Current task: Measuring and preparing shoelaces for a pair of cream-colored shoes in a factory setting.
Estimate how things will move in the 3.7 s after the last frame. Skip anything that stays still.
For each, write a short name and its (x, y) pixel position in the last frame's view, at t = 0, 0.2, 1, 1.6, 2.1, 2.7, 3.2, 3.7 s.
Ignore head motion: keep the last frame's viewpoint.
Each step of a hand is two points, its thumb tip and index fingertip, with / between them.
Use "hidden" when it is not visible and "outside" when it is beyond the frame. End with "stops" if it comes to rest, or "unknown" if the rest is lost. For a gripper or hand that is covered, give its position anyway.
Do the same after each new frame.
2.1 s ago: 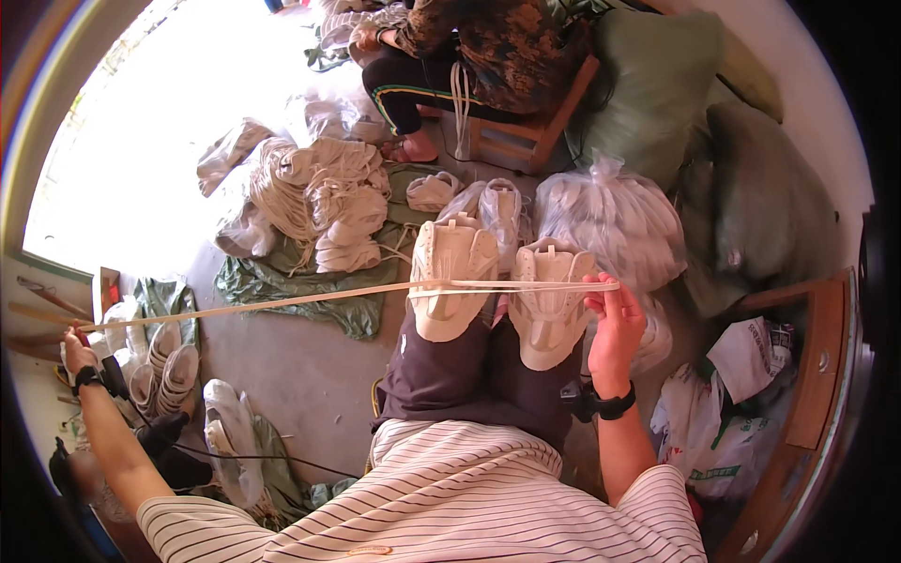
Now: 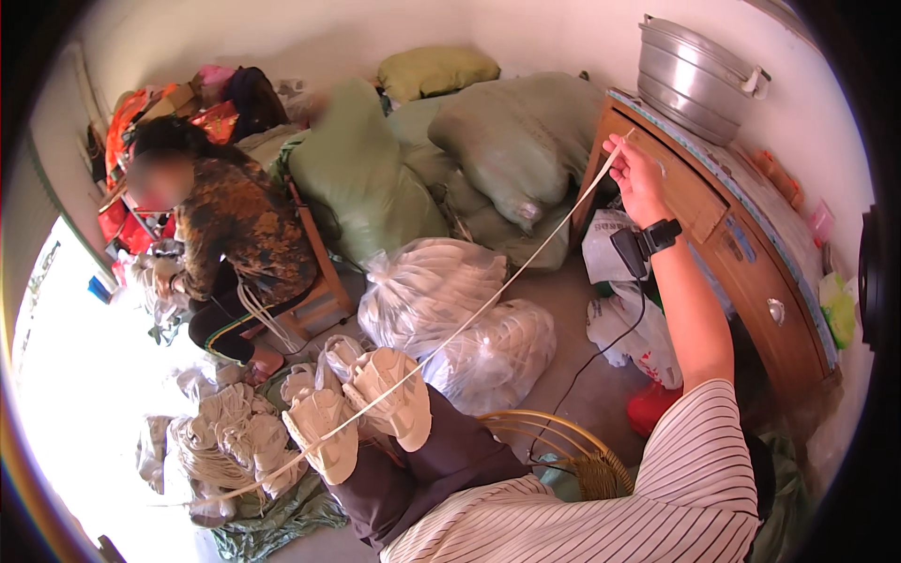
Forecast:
cream flat shoelace: (408, 376) (406, 402) outside outside outside outside outside outside
right hand: (627, 139)/(616, 136) (600, 103)/(580, 98) unknown

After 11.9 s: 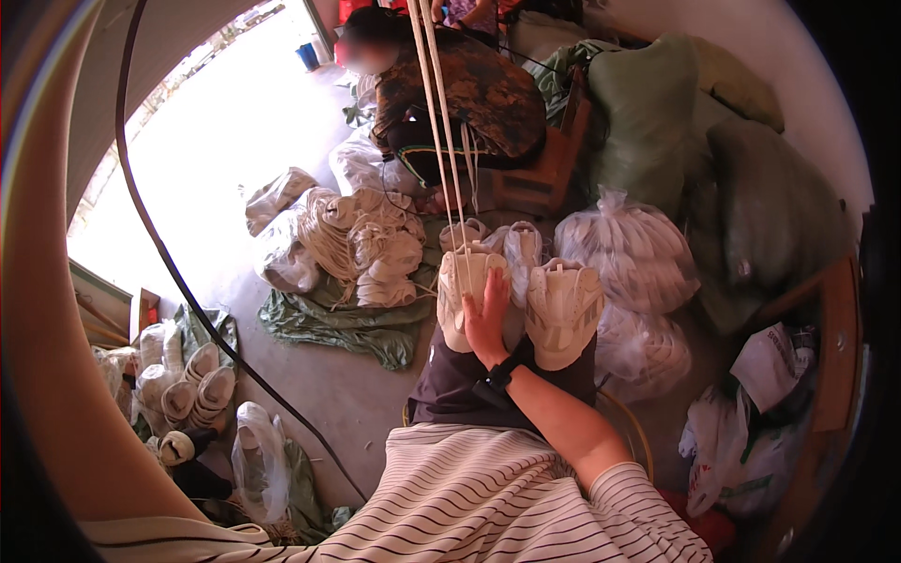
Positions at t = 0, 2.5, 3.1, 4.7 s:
right hand: (472, 298)/(496, 266) (472, 303)/(502, 268) (480, 333)/(516, 294) (473, 310)/(501, 275)

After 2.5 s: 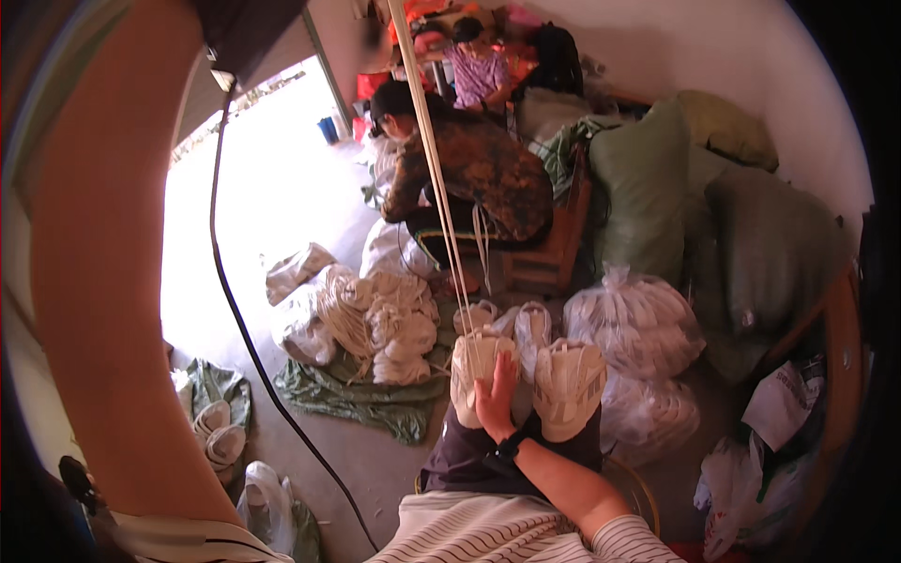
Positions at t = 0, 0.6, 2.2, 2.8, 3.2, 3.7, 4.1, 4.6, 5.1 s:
cream flat shoelace: hidden (423, 152) hidden (466, 290) (496, 328) (491, 328) (475, 321) (468, 284) (512, 366)
right hand: (480, 381)/(506, 350) (487, 405)/(518, 372) (481, 386)/(505, 357) (501, 381)/(518, 344) (516, 343)/(511, 329) (503, 335)/(503, 336) (543, 300)/(536, 302) (725, 263)/(718, 254) (769, 295)/(765, 289)

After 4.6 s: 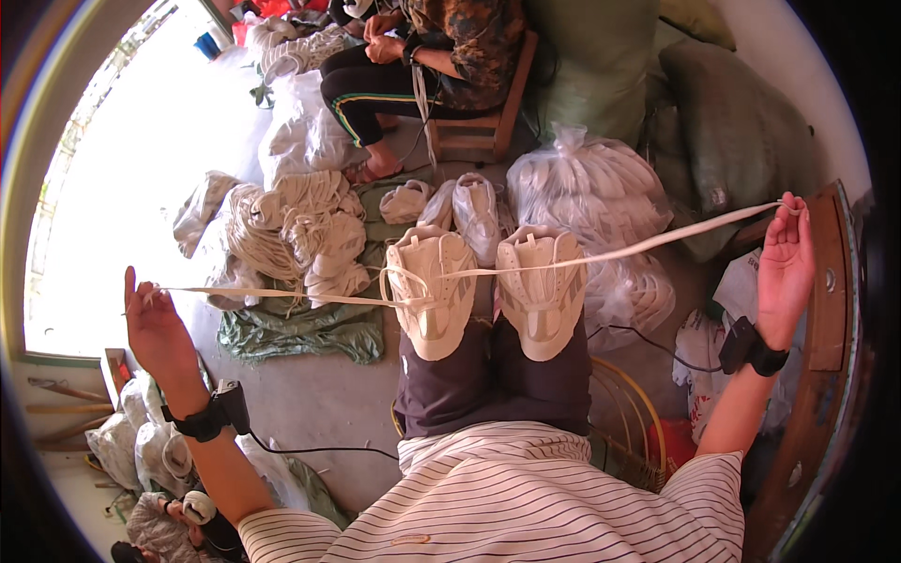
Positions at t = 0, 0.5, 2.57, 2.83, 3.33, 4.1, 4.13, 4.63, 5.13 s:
cream flat shoelace: (415, 301) (480, 293) (520, 342) (464, 379) (457, 377) (464, 369) (464, 369) (461, 328) (470, 335)
left hand: (139, 293)/(135, 264) (375, 276)/(388, 263) (503, 405)/(501, 397) (504, 487)/(511, 470) (497, 503)/(520, 480) (512, 492)/(535, 470) (512, 492)/(535, 469) (427, 278)/(433, 277) (444, 280)/(446, 276)
right hand: (808, 215)/(799, 196) (815, 243)/(809, 231) (704, 208)/(685, 215) (512, 273)/(500, 294) (463, 295)/(463, 303) (448, 291)/(460, 298) (446, 290)/(459, 296) (453, 297)/(475, 263) (456, 302)/(475, 258)

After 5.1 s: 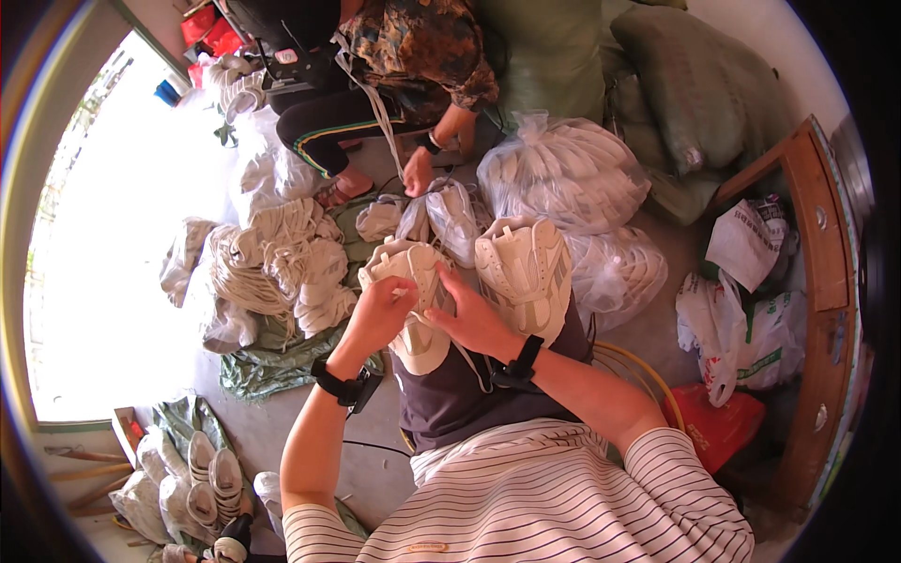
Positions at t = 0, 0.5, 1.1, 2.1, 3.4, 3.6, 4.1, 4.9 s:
cream flat shoelace: (453, 342) (429, 321) stops
left hand: (417, 290)/(419, 286) (438, 287)/(421, 309) (440, 290)/(430, 310) (444, 284)/(439, 307) stops
right hand: (433, 310)/(447, 262) (440, 321)/(452, 267) (437, 328)/(452, 270) (451, 322)/(458, 327) (451, 325)/(466, 275) (453, 324)/(466, 277) (459, 316)/(466, 275) (449, 324)/(462, 275)

